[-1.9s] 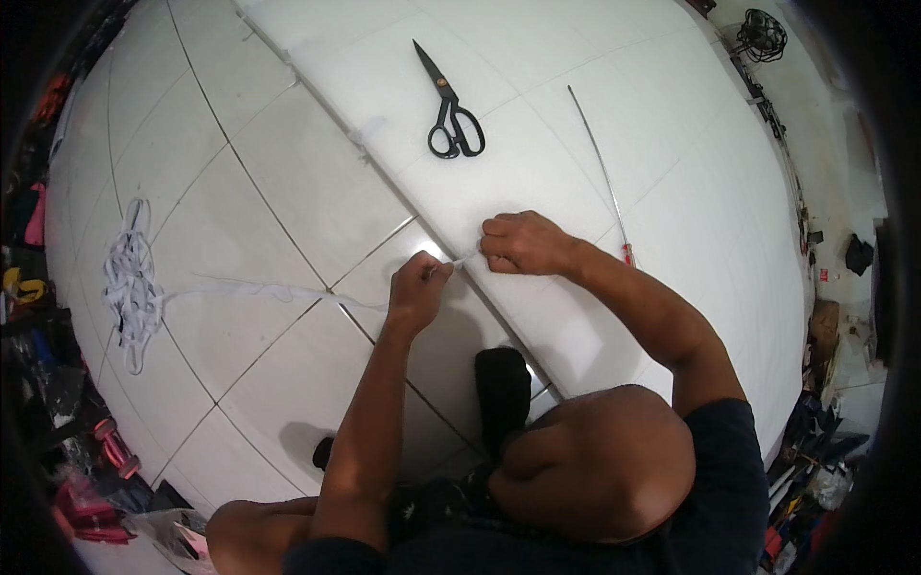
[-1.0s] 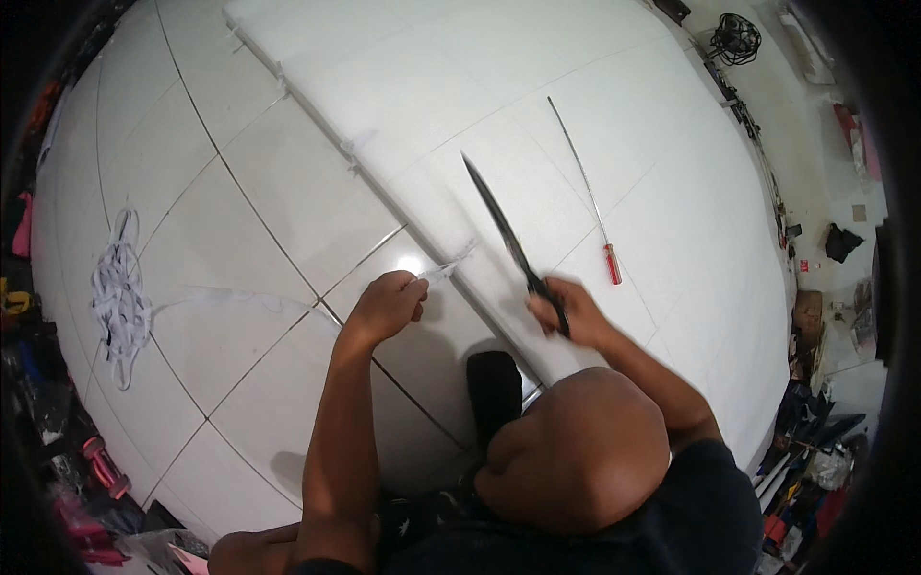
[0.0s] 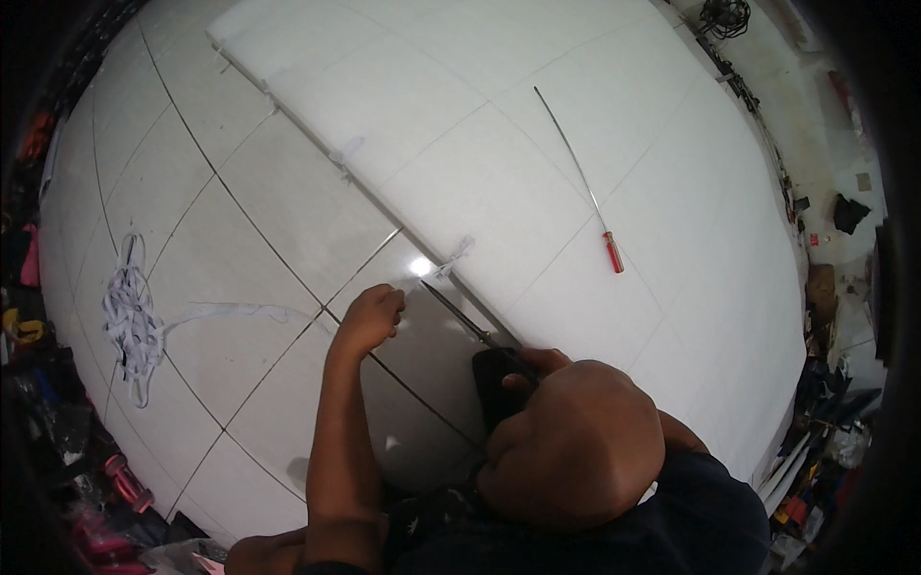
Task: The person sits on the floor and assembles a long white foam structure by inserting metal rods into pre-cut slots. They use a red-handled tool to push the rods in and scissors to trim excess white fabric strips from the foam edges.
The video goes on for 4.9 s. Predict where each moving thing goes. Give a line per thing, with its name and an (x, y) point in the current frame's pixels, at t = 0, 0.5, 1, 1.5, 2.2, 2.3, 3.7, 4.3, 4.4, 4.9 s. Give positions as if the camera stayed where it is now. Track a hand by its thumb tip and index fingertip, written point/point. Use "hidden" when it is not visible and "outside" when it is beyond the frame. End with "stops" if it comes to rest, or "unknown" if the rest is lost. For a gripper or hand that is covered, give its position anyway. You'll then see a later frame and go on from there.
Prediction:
black tailor scissors: (484, 336) (429, 190) (348, 270) (564, 300) (573, 321) (558, 315) (727, 372) (721, 358) (729, 366) (698, 367)
bundle of white fabric strip: (134, 322) (134, 322) (134, 322) (135, 383) (176, 430) (179, 429) (211, 353) (199, 444) (226, 463) (226, 463)
left hand: (403, 293)/(400, 313) (402, 308)/(406, 311) (402, 331)/(408, 328) (557, 363)/(553, 359) (540, 420)/(533, 413) (532, 426)/(523, 421) (227, 380)/(211, 370) (158, 458)/(143, 458) (173, 453)/(144, 443) (636, 405)/(609, 377)
right hand: (522, 418)/(517, 391) (449, 260)/(448, 248) (394, 316)/(395, 299) (566, 361)/(575, 338) (567, 366)/(572, 344) (544, 361)/(549, 337) (690, 402)/(697, 390) (683, 368)/(687, 349) (677, 392)/(682, 363) (635, 395)/(640, 361)

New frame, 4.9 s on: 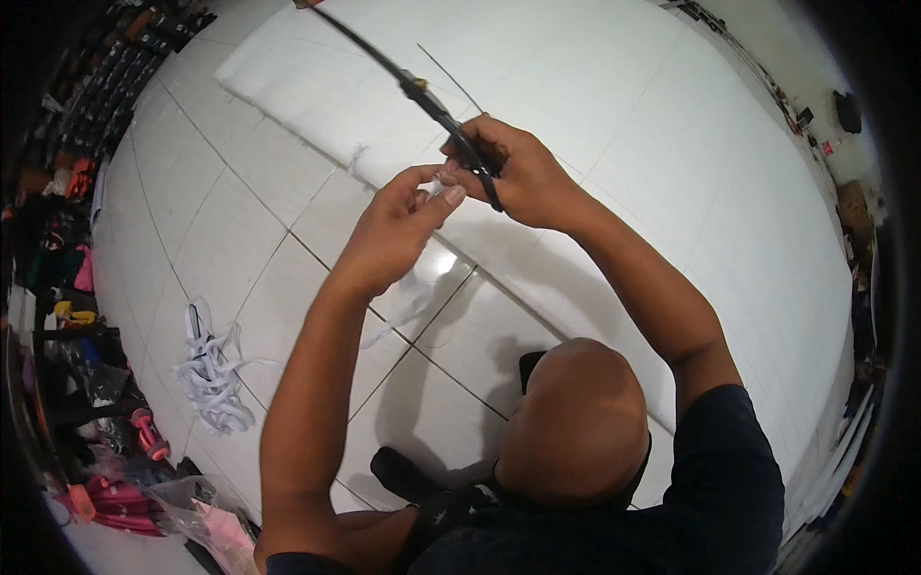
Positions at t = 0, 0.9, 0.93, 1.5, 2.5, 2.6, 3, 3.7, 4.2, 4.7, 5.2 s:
black tailor scissors: (414, 89) (623, 190) (621, 190) (607, 192) stops
long red-handled screwdriver: (466, 93) (466, 93) (466, 93) (466, 93) (480, 112) (506, 125) (570, 227) (539, 215) (525, 209) (489, 185) (486, 196)
left hand: (460, 195)/(448, 191) (492, 245)/(488, 251) (491, 243)/(487, 249) (487, 242)/(486, 249) (473, 232)/(449, 250) (479, 229)/(455, 246) (480, 225)/(472, 238) (486, 228)/(466, 246) (484, 228)/(457, 246) (471, 228)/(462, 242) (477, 216)/(474, 233)
right hand: (447, 179)/(455, 156) (637, 230)/(644, 210) (639, 232)/(645, 212) (498, 234)/(496, 233) (503, 137)/(511, 130) (551, 157)/(547, 141) (672, 259)/(651, 234) (635, 222)/(616, 206) (631, 211)/(602, 193) (550, 149)/(554, 158) (533, 176)/(534, 176)

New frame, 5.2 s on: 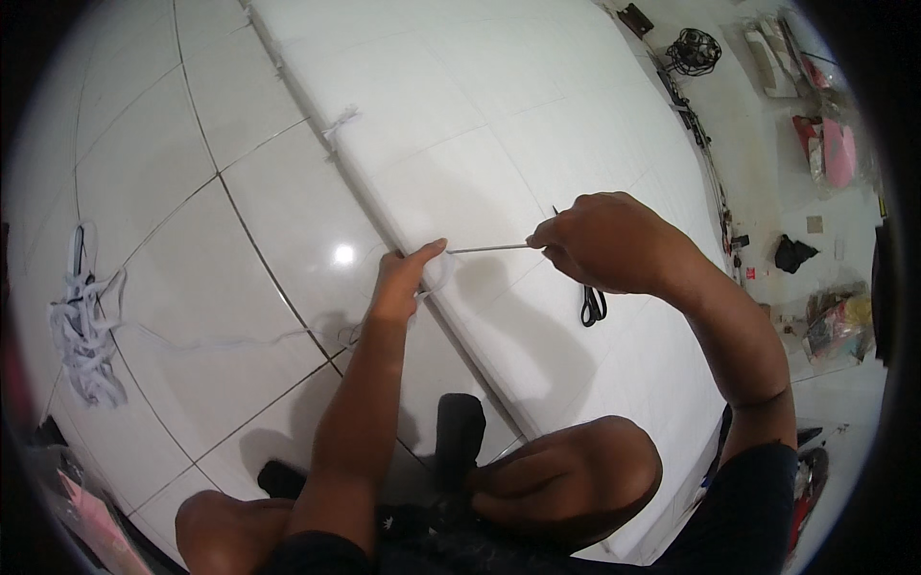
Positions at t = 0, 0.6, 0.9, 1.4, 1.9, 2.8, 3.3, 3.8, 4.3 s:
long red-handled screwdriver: (504, 247) (497, 239) (501, 233) (545, 234) (552, 213) (529, 225) stops
left hand: (439, 240)/(421, 251) (449, 247)/(412, 249) (457, 234)/(421, 237) (441, 242)/(421, 237) (403, 250)/(424, 252) (371, 304)/(367, 318) (413, 274)/(403, 270) (415, 276)/(416, 272) (405, 273)/(402, 272)
right hand: (558, 248)/(550, 243) (551, 234)/(545, 230) (546, 222)/(541, 222) (616, 236)/(610, 224) (589, 292)/(587, 278) (524, 293)/(524, 283) (402, 324)/(398, 313) (440, 317)/(433, 305) (420, 383)/(413, 377)

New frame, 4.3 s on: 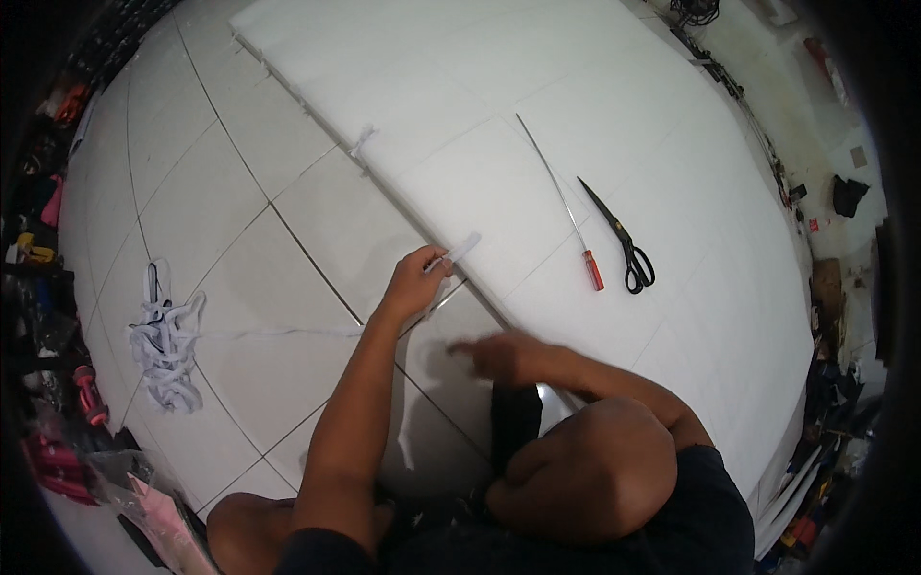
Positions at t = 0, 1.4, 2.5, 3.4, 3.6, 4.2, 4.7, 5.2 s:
left hand: (449, 261)/(449, 262) (457, 255)/(456, 253) (454, 255)/(457, 260) (448, 261)/(454, 263) (451, 264)/(452, 259) (440, 260)/(435, 261) (427, 250)/(432, 259) (429, 257)/(425, 264)
right hand: (476, 367)/(471, 362) (475, 245)/(467, 236) (472, 268)/(481, 262) (462, 279)/(455, 265) (449, 255)/(446, 250) (448, 265)/(443, 253) (438, 254)/(441, 246) (477, 252)/(479, 247)

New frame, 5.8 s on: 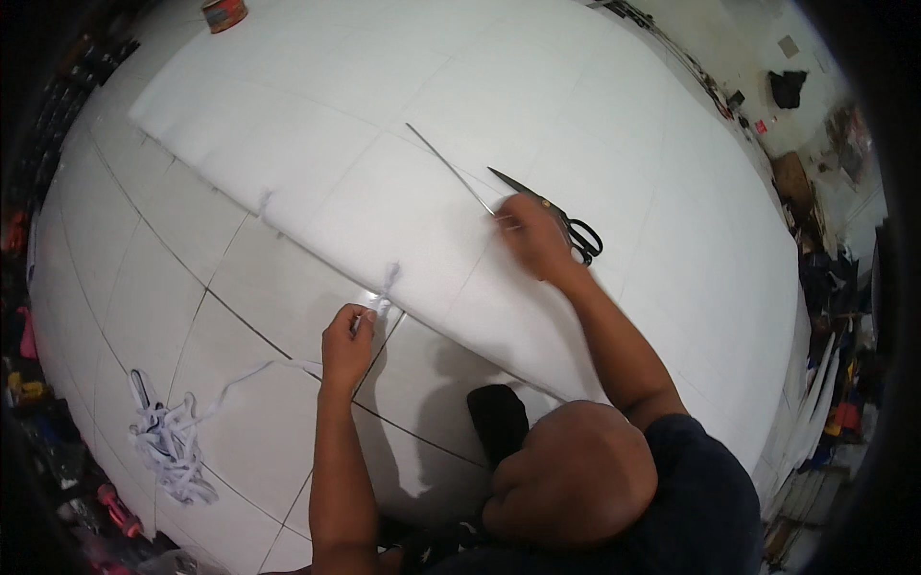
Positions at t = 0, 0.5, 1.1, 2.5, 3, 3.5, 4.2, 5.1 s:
black tailor scissors: (553, 210) (561, 214) (444, 361) (530, 176) stops
large white foam sheet: (518, 129) (518, 129) (518, 129) (518, 129) (518, 129) (518, 129) (688, 279) (728, 323)
left hand: (371, 315)/(367, 321) (360, 314)/(356, 327) (354, 316)/(357, 329) (409, 354)/(421, 366) (494, 294)/(501, 292) (393, 348)/(377, 328) (524, 331)/(488, 337) (518, 325)/(489, 323)
right hand: (501, 227)/(500, 216) (586, 256)/(588, 241) (470, 402)/(484, 413) (572, 301)/(572, 268) (697, 411)/(702, 399) (596, 425)/(607, 376) (647, 448)/(677, 416) (714, 443)/(709, 465)

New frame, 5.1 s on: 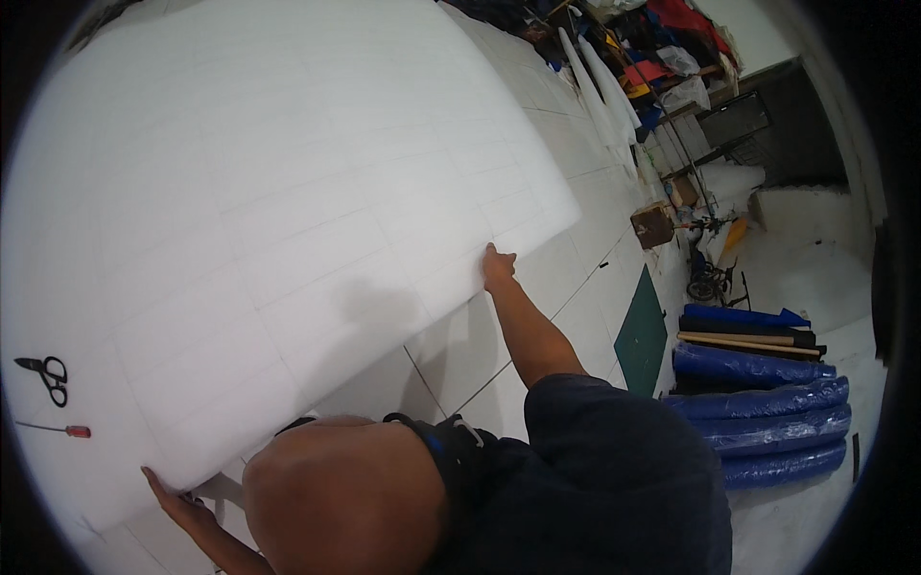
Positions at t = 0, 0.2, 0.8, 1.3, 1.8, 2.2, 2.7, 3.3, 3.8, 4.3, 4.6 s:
long red-handled screwdriver: (49, 428) (49, 428) (49, 428) (49, 428) (49, 428) (49, 428) (49, 428) (59, 428) (65, 407) (143, 439) (142, 449)
large white foam sheet: (252, 201) (262, 200) (242, 217) (62, 323) stops
left hand: (140, 466)/(153, 460) (145, 460)/(157, 461) (144, 480)/(156, 472) (168, 548)/(166, 539) (195, 498)/(211, 488) (150, 484)/(160, 486) (161, 465)/(171, 485) (156, 458)/(171, 473) stops
right hand: (488, 242)/(514, 258) (490, 248)/(519, 259) (459, 243)/(478, 226) (348, 233)/(350, 210) (195, 499)/(187, 495) (135, 469)/(131, 457) (141, 453)/(137, 440) (98, 439)/(94, 410) (91, 394)/(85, 370) (183, 347)/(156, 365) (168, 361)/(142, 381)

